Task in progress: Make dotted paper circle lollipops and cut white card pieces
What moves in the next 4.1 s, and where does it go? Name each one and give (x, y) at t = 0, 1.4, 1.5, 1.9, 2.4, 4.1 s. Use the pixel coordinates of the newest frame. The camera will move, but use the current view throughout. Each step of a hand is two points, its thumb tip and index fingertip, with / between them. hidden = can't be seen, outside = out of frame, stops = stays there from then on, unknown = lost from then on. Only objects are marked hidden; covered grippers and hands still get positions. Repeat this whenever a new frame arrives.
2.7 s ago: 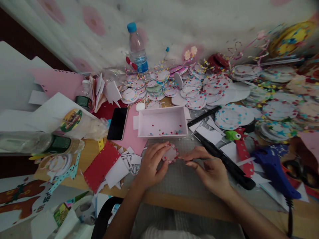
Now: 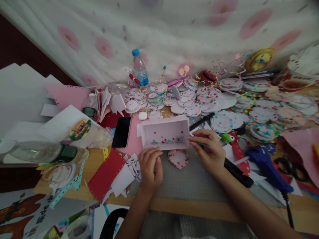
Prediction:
teal tweezers: (200, 142) (207, 146) (210, 151) (211, 165) (211, 166) (179, 195)
left hand: (158, 159)/(163, 154) (160, 158)/(164, 151) (162, 159)/(165, 151) (169, 171)/(175, 168) (173, 173)/(179, 172) (170, 169)/(177, 182)
right hand: (192, 142)/(189, 139) (197, 145)/(204, 147) (198, 149)/(206, 151) (202, 164)/(212, 168) (211, 164)/(217, 166) (195, 197)/(184, 201)

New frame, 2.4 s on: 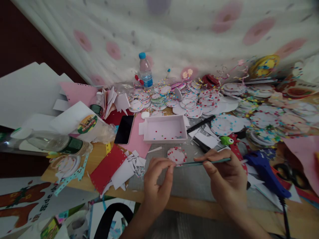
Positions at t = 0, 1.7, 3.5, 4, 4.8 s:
teal tweezers: (205, 162) (174, 188) (168, 186) (168, 182) (166, 186)
blue hot glue gun: (266, 172) (266, 172) hidden hidden (207, 175)
left hand: (170, 168)/(176, 167) (167, 164)/(173, 177) (169, 168)/(171, 182) (169, 167)/(171, 180) (171, 171)/(169, 187)
right hand: (205, 160)/(211, 162) (189, 191)/(178, 194) unknown

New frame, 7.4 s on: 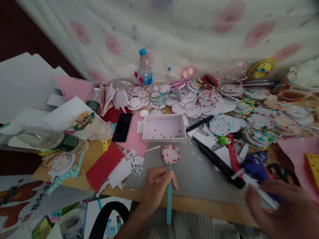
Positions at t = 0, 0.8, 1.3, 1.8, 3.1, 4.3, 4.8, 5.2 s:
teal tweezers: (169, 194) (210, 183) (205, 177) (200, 177) (200, 176) (202, 176) (194, 177) (193, 175)
left hand: (172, 170)/(175, 188) (173, 162)/(177, 164) (170, 162)/(174, 154) (167, 158)/(172, 156) (168, 158)/(173, 156) (168, 156)/(173, 154) (169, 158)/(174, 155) (170, 159)/(174, 156)
right hand: (229, 187)/(241, 194) (195, 173)/(211, 183) (193, 168)/(201, 173) (190, 168)/(197, 174) (191, 169)/(197, 173) (194, 172)/(188, 168) (190, 170)/(181, 168) (192, 172)/(180, 167)

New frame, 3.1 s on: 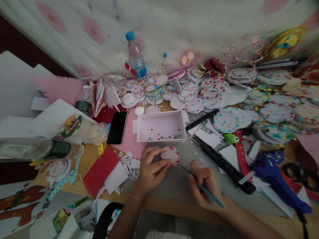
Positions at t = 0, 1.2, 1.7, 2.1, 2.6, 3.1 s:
teal tweezers: (202, 187) (203, 188) (194, 188) (194, 187) (193, 186) (203, 187)
right hand: (191, 177)/(198, 185) (194, 181)/(188, 179) (190, 180)/(180, 177) (192, 184)/(178, 177) (189, 182)/(177, 175) (196, 181)/(189, 181)

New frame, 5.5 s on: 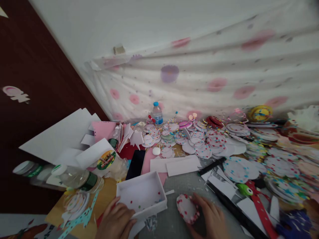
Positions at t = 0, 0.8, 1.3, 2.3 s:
red-dotted paper circle: (187, 208) (180, 152) stops
shallow white box of sequins: (141, 197) (141, 195) (141, 194) (168, 209)
right hand: (194, 219)/(193, 196) (188, 152)/(191, 138) (213, 226)/(201, 221) unknown

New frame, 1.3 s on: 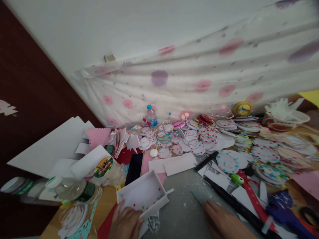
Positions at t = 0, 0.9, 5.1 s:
shallow white box of sequins: (142, 197) (169, 206) (169, 206)
left hand: (142, 220)/(145, 217) (86, 148)/(91, 141) (116, 204)/(134, 184)

